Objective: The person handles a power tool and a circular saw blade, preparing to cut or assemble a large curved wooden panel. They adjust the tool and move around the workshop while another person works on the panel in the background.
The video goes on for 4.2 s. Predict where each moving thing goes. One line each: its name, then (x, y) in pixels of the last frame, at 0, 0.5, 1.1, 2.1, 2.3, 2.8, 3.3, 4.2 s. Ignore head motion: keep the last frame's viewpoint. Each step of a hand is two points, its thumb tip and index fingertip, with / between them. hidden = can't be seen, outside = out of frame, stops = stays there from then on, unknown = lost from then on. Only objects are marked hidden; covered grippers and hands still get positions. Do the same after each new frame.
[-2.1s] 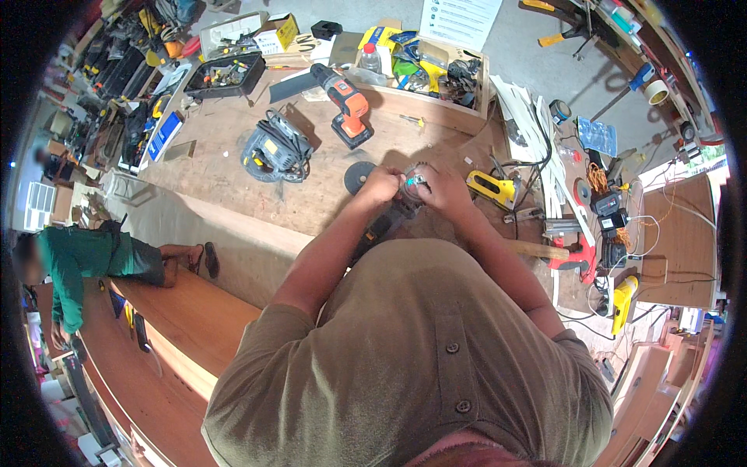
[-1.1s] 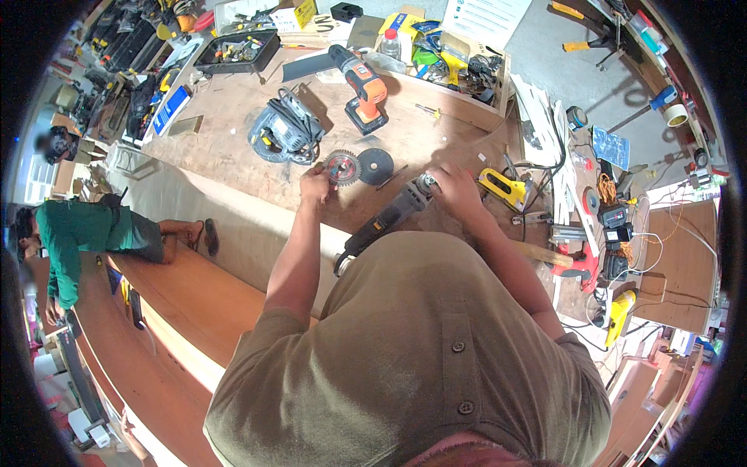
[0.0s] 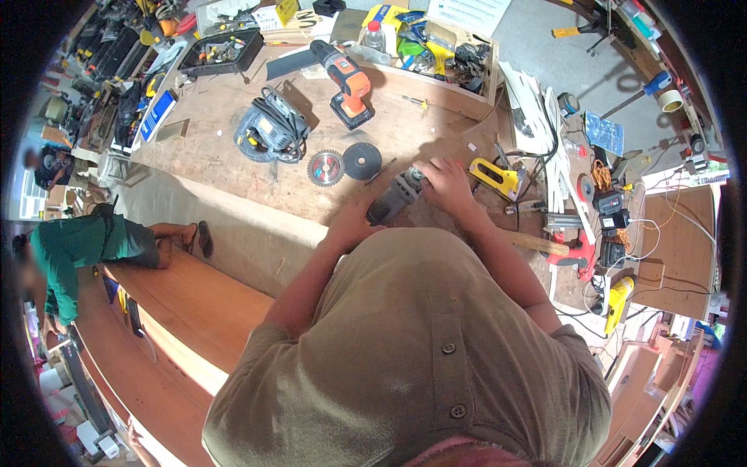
gray corded angle grinder: (392, 200) (394, 199) (394, 199) (403, 191) (403, 191) (417, 173) stops
left hand: (382, 229)/(372, 200) (385, 228)/(374, 197) (385, 229)/(373, 197) (395, 221)/(385, 193) (405, 220)/(392, 177) (432, 188)/(436, 164) (431, 182)/(433, 166) (430, 182)/(422, 171)
right hand: (422, 184)/(421, 165) (431, 182)/(433, 169) (441, 185)/(441, 176) (436, 169)/(432, 158) (436, 168)/(431, 155) (435, 165)/(430, 161) (432, 166)/(430, 160) (424, 165)/(429, 163)

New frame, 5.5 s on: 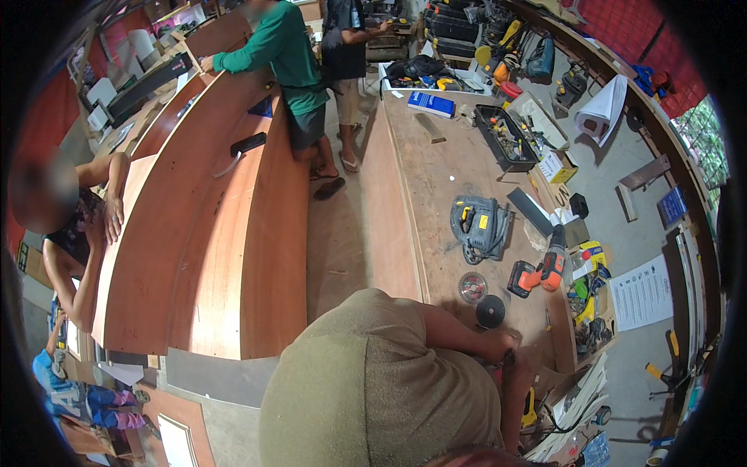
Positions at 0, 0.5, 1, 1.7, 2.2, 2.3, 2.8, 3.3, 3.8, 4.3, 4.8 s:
gray corded angle grinder: (504, 356) (505, 356) (490, 354) (473, 345) (512, 364) (502, 364) (456, 338) (378, 276) (409, 309) (457, 325) (460, 338)
left hand: (506, 360)/(508, 353) (511, 360)/(515, 348) (464, 364)/(489, 340) (459, 348)/(474, 336) (482, 379)/(507, 342) (490, 367)/(501, 322) (462, 354)/(471, 331) (374, 253)/(388, 249) (413, 297)/(421, 282) (463, 312)/(468, 304) (462, 328)/(463, 330)
right hand: (512, 355)/(513, 357) (510, 359)/(514, 360) (506, 362)/(516, 355) (470, 362)/(472, 354) (511, 362)/(521, 350) (507, 366)/(511, 350) (462, 360)/(515, 340) (430, 427)/(432, 426) (478, 464)/(492, 454) (483, 461)/(485, 449) (493, 421)/(495, 417)

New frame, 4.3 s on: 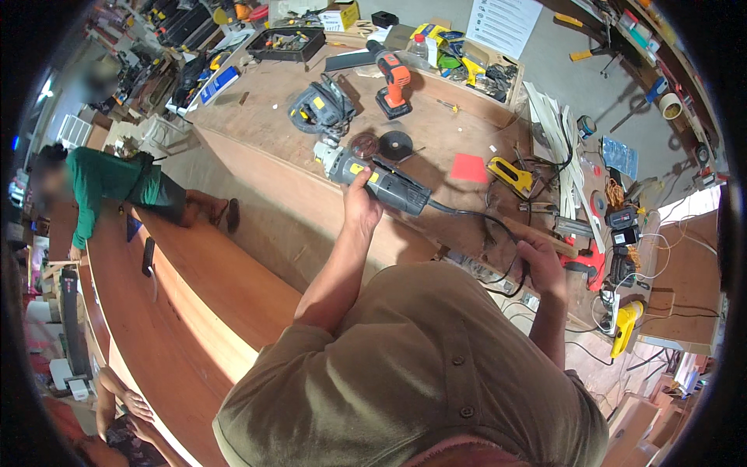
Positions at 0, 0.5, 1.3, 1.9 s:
gray corded angle grinder: (376, 181) (400, 188) (406, 191) (419, 188)
left hand: (366, 168)/(366, 160) (392, 180)/(396, 181) (405, 198)/(410, 207) (421, 186)/(419, 184)
right hand: (520, 244)/(511, 235) (489, 210)/(488, 205) (447, 200)/(451, 197) (472, 204)/(470, 206)

